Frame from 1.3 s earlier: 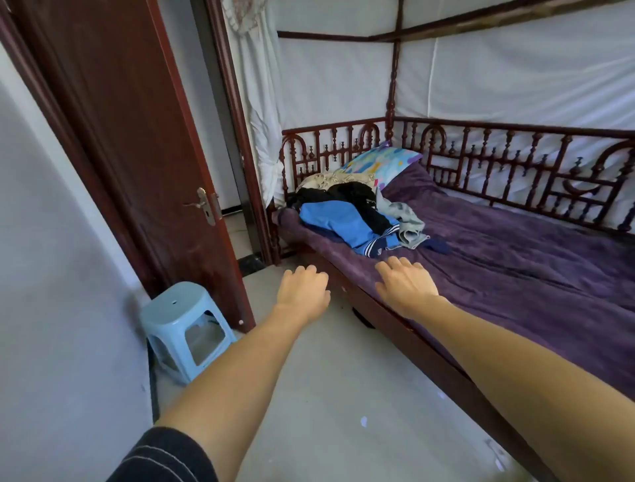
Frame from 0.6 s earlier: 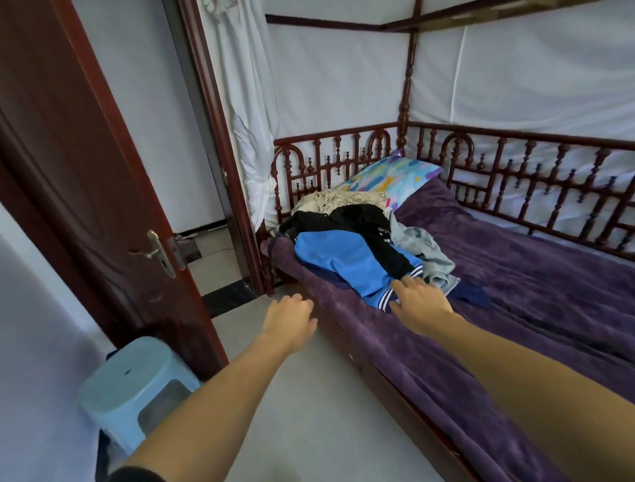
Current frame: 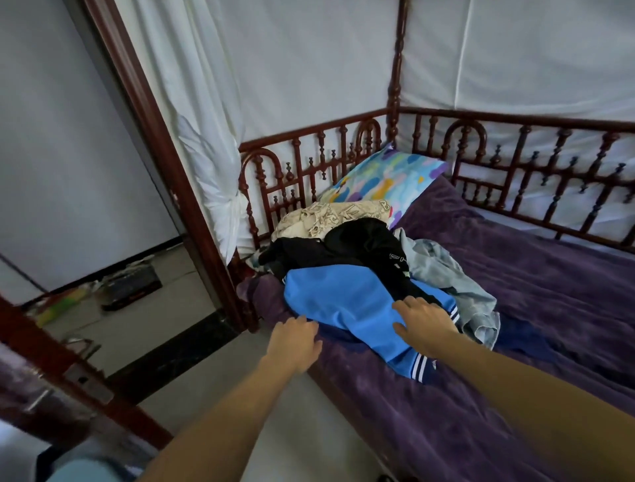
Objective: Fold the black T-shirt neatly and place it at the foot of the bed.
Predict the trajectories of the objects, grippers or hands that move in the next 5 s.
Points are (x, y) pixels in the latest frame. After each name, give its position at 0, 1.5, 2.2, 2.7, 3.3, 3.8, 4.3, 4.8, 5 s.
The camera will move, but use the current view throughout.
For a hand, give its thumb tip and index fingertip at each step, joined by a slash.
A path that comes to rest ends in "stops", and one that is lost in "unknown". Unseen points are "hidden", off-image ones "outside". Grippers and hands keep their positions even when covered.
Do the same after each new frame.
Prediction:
black long-sleeved T-shirt with green print: (377, 258) (381, 275) (371, 280) (374, 291) (368, 309) (363, 296) (369, 310) (359, 309) (356, 311)
left hand: (321, 337)/(313, 332) (352, 258)/(354, 262) (351, 263)/(358, 257) (351, 279)/(345, 281) (361, 267)/(361, 258) (318, 278)/(332, 273) (328, 271)/(335, 264) (356, 292)/(363, 295) (350, 282)/(351, 282)
right hand: (394, 321)/(395, 306) (391, 313)/(394, 318) (389, 306)/(392, 305) (394, 290)/(414, 299) (395, 348)/(399, 350) (377, 268)/(378, 247) (401, 303)/(416, 297) (356, 327)/(360, 323) (362, 333)/(385, 338)

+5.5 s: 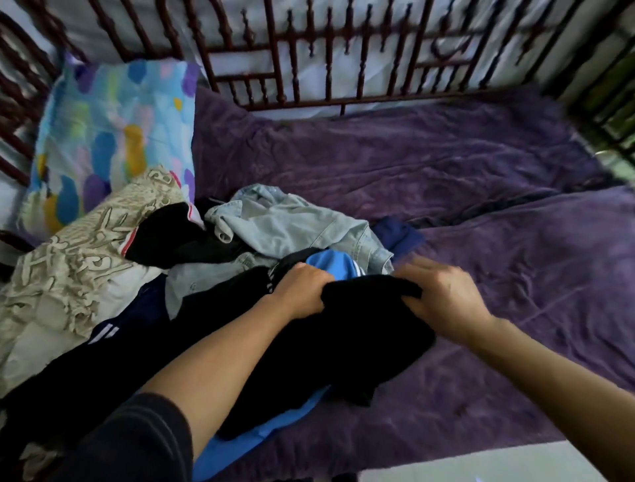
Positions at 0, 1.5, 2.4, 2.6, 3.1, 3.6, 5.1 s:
black long-sleeved T-shirt with green print: (337, 338) (479, 292) (513, 304) (546, 316) (574, 325) (541, 336) (529, 308)
left hand: (325, 291)/(325, 290) outside (562, 161)/(570, 161) (634, 190)/outside (590, 235)/(591, 235) (444, 279)/(430, 272) (481, 354)/(458, 344)
right hand: (395, 295)/(394, 284) outside outside outside outside (530, 242)/(527, 229) (602, 360)/(579, 337)

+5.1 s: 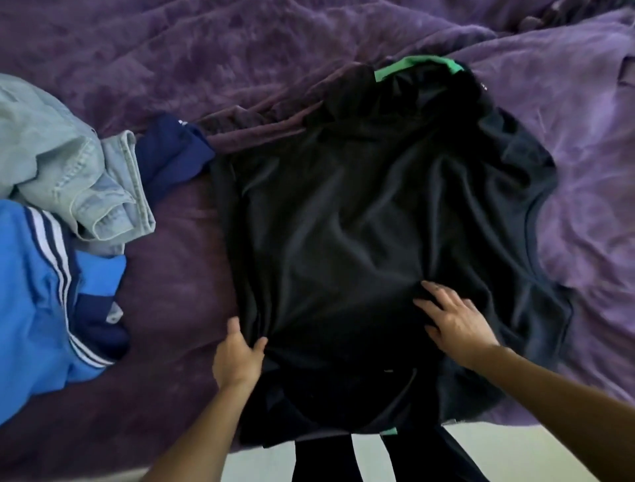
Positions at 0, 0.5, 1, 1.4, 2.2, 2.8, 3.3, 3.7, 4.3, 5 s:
black long-sleeved T-shirt with green print: (382, 253) (383, 260) (395, 268) (386, 231) (380, 233) (390, 329) (390, 264) (397, 255) (401, 259) (390, 275)
left hand: (264, 337)/(239, 322) (312, 433)/(305, 398) (314, 425)/(318, 412) (271, 330)/(246, 315) (289, 356)/(298, 311) (254, 459)/(283, 429) (245, 257)/(241, 234) (303, 273)/(297, 243) (310, 153)/(329, 180) (271, 290)/(261, 261)
right hand: (433, 341)/(420, 306) (498, 355)/(536, 359) (597, 392)/(588, 387) (534, 304)/(544, 285) (470, 336)/(459, 291) (494, 426)/(467, 394) (499, 220)/(492, 196) (448, 205)/(451, 199) (416, 303)/(400, 287) (434, 250)/(437, 210)

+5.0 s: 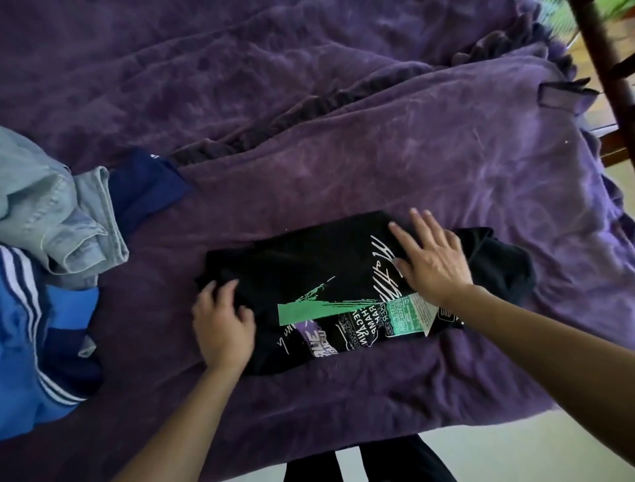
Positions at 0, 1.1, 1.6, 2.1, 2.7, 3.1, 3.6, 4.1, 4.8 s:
black long-sleeved T-shirt with green print: (357, 288) (317, 290) (309, 293) (246, 303) (254, 303) (272, 300) (545, 240) (558, 229) (535, 227)
left hand: (242, 310)/(232, 283) (295, 317)/(296, 291) (302, 317)/(309, 292) (161, 393)/(167, 373) (231, 323)/(210, 289) (250, 293)/(215, 271) (539, 228)/(494, 198) (545, 231)/(531, 192) (434, 358)/(417, 345)
right hand: (395, 261)/(394, 224) (372, 268)/(369, 238) (374, 276)/(391, 256) (215, 327)/(218, 304) (269, 294)/(278, 258) (290, 296)/(308, 263) (576, 232)/(606, 196) (589, 240)/(583, 204) (513, 334)/(500, 308)

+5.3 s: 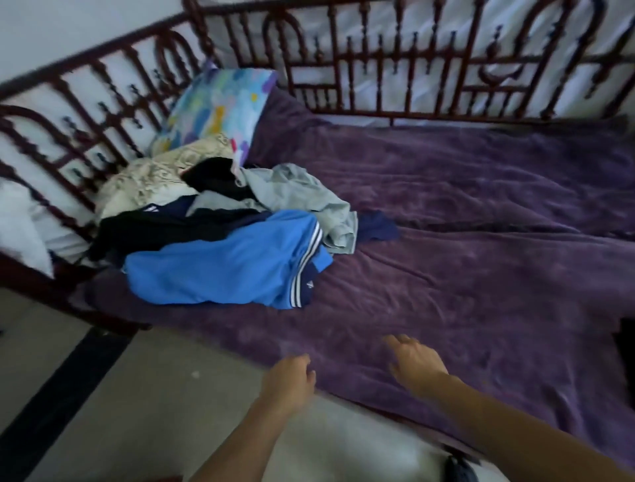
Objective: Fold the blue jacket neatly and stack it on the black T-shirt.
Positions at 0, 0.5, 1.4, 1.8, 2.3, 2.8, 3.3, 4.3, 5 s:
blue jacket with navy striped sleeves: (238, 266) (238, 266) (286, 283) (315, 309) (302, 306) (271, 281) (275, 240) (258, 162) (325, 247)
left hand: (314, 366)/(311, 358) (196, 325)/(196, 318) (126, 279)/(123, 265) (171, 290)/(180, 283) (213, 318)/(235, 309) (227, 212)/(211, 216) (173, 181)/(187, 173) outside (289, 86)/(293, 93)
right hand: (389, 358)/(382, 334) (288, 293)/(288, 280) (208, 265)/(214, 266) (265, 306)/(278, 309) (245, 363)/(241, 367) (228, 301)/(263, 286) (255, 153)/(239, 156) outside (349, 171)/(358, 188)

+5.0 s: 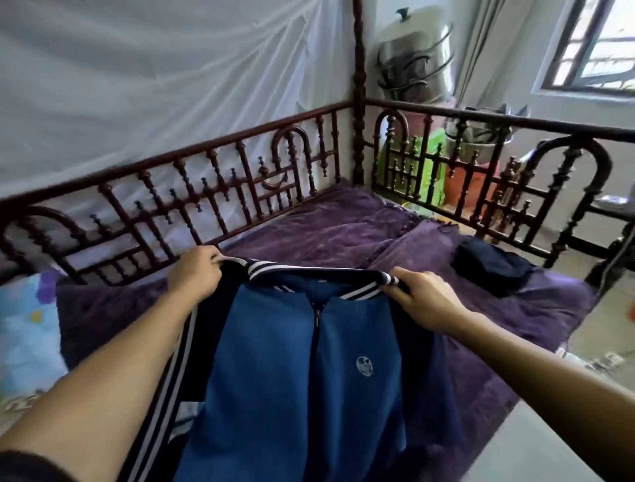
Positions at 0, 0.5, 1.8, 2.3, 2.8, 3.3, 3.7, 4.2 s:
blue jacket with navy striped sleeves: (308, 383) (411, 305) (416, 316) (408, 318) (410, 313) (420, 317) (422, 319) (431, 312)
left hand: (212, 261)/(221, 265) (386, 226)/(382, 228) (329, 327)/(327, 324) (348, 334)/(321, 340) (378, 411)/(378, 420) (401, 430)/(402, 429) (479, 407)/(456, 380) (437, 396)/(431, 392)
right hand: (381, 284)/(397, 290) (477, 274)/(486, 282) (383, 256)/(382, 258) (396, 299)/(384, 290) (428, 341)/(418, 330) (494, 392)/(484, 385) (511, 368)/(516, 358) (485, 333)/(485, 329)

